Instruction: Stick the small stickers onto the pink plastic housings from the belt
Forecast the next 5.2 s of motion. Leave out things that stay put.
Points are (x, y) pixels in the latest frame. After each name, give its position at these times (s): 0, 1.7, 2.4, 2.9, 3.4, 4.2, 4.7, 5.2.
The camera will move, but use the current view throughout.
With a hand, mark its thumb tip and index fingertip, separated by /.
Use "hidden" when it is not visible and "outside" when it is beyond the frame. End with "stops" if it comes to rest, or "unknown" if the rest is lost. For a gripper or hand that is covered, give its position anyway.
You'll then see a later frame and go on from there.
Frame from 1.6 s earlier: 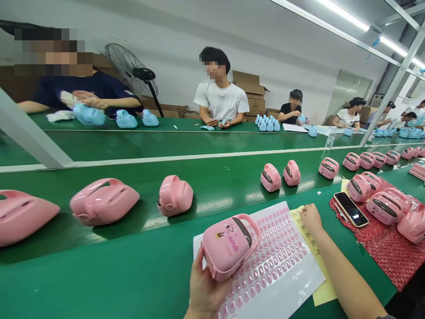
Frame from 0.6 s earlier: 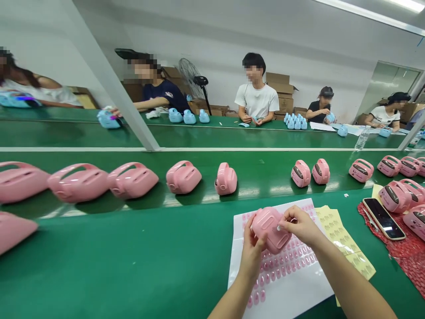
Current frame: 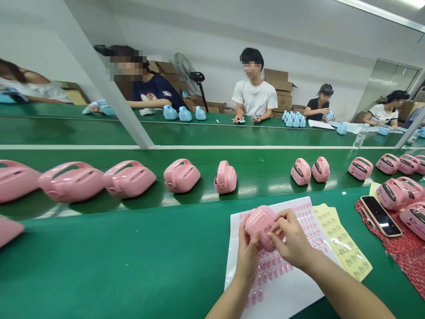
pink plastic housing with handle: (264, 228) (252, 237) (246, 226) (245, 226) (244, 226) (224, 227) (253, 221) (270, 231)
left hand: (257, 226)/(253, 214) (226, 231)/(264, 217) (223, 228)/(247, 212) (226, 231)/(244, 215) (223, 232)/(242, 216) (206, 235)/(227, 217) (255, 237)/(241, 210) (271, 252)/(266, 219)

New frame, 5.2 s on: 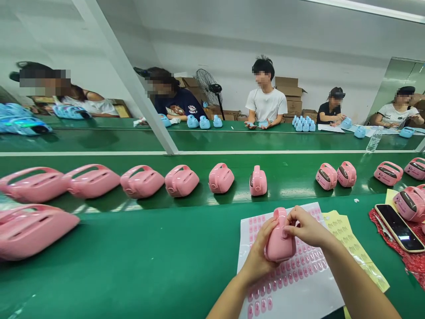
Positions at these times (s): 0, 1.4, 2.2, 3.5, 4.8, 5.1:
pink plastic housing with handle: (280, 236) (279, 235) (256, 231) (255, 232) (314, 173) (314, 173)
pink plastic housing with handle: (258, 181) (258, 181) (258, 181) (258, 181) (273, 180) (268, 222)
left hand: (281, 256)/(276, 223) (282, 255)/(275, 221) (239, 231)/(255, 216) (241, 231)/(254, 220) (276, 235)/(276, 230) (251, 242)/(257, 223)
right hand: (283, 229)/(285, 232) (284, 227)/(285, 229) (277, 228)/(277, 223) (273, 229)/(272, 227) (275, 178)/(276, 178) (287, 204)/(288, 211)

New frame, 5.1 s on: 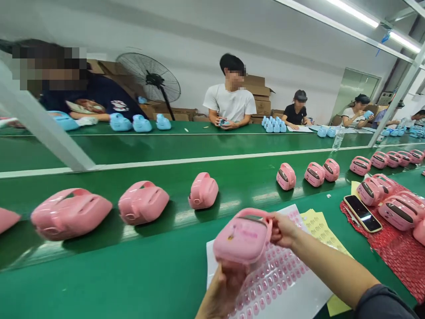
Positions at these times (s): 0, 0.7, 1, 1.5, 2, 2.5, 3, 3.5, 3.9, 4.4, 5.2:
pink plastic housing with handle: (242, 239) (243, 246) (245, 247) (250, 249) (253, 253) (247, 249) (233, 253) (195, 253) (193, 253) (208, 257) (209, 258)
left hand: (221, 269)/(228, 244) (226, 247)/(233, 228) (225, 246)/(233, 227) (239, 248)/(236, 227) (248, 247)/(237, 228) (235, 243)/(235, 230) (211, 247)/(224, 232) (171, 263)/(199, 236) (168, 262)/(195, 235) (186, 264)/(209, 236) (191, 264)/(211, 239)
right hand: (263, 214)/(264, 221) (307, 216)/(306, 220) (308, 214)/(307, 218) (306, 210)/(309, 215) (263, 241)/(264, 242) (293, 215)/(292, 218) (314, 212)/(312, 211) (257, 230)/(250, 223) (241, 235)/(239, 237) (227, 243)/(235, 245) (231, 245)/(232, 250)

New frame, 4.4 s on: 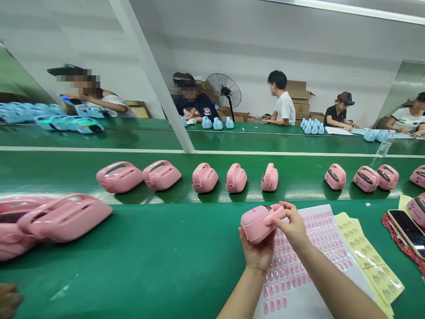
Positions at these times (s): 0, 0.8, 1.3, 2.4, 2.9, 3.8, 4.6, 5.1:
pink plastic housing with handle: (261, 223) (264, 223) (264, 224) (282, 223) (297, 229) (294, 231) (291, 239) (289, 258)
left hand: (241, 227)/(257, 211) (245, 228)/(258, 214) (247, 229)/(260, 216) (285, 244)/(270, 210) (290, 253)/(286, 219) (293, 249)/(287, 218) (299, 255)/(295, 225) (297, 289)/(298, 223)
right hand: (270, 219)/(276, 223) (273, 222)/(274, 226) (273, 218)/(273, 211) (293, 210)/(295, 212) (292, 227)/(292, 227) (293, 222)/(292, 204) (301, 234)/(297, 217) (309, 225)/(306, 216)

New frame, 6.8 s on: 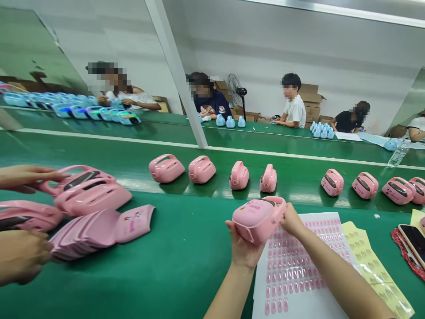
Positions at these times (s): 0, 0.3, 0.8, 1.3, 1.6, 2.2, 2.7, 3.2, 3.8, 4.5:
pink plastic housing with handle: (258, 220) (251, 227) (264, 234) (266, 236) (267, 236) (259, 243) (234, 233) (272, 230) (296, 244) (294, 242)
left hand: (227, 223)/(247, 205) (225, 235)/(249, 213) (239, 236)/(262, 218) (241, 237)/(266, 222) (241, 238)/(266, 226) (245, 243)/(262, 228) (212, 241)/(237, 214) (275, 247)/(254, 214) (292, 267)/(286, 229) (295, 265)/(286, 227)
right hand: (273, 213)/(277, 214) (277, 220)/(276, 222) (276, 226)/(278, 228) (279, 225)/(279, 229) (272, 233)/(277, 214) (271, 241)/(266, 239) (275, 215)/(273, 208) (295, 199)/(294, 203) (292, 238)/(294, 239) (294, 246)/(289, 225)

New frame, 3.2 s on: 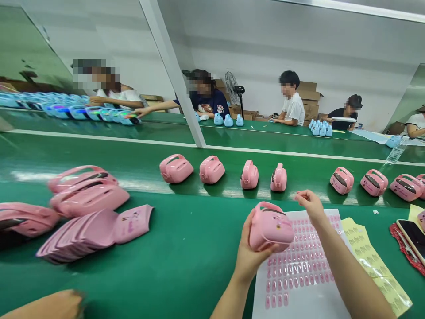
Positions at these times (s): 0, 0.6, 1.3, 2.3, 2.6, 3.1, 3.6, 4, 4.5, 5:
pink plastic housing with handle: (271, 227) (296, 241) (293, 238) (326, 178) (338, 181) stops
white sheet of pink stickers: (305, 266) (305, 266) (305, 266) (305, 266) (306, 258) (315, 274) (309, 275) (303, 274) (304, 278) (299, 279)
left hand: (275, 244)/(253, 212) (292, 264)/(285, 226) (295, 262)/(285, 225) (291, 262)/(294, 242) (276, 241)/(273, 225) (270, 228)/(263, 212) (273, 238)/(269, 221) (266, 237)/(261, 220) (293, 259)/(291, 236) (289, 253)/(284, 246)
right hand: (294, 197)/(293, 201) (292, 235)/(293, 236) (293, 243)/(289, 222) (319, 178)/(319, 179) (323, 181)/(327, 174) (333, 216)/(328, 211) (342, 233)/(330, 219) (340, 235)/(331, 230) (326, 233)/(324, 234) (312, 226)/(316, 225)

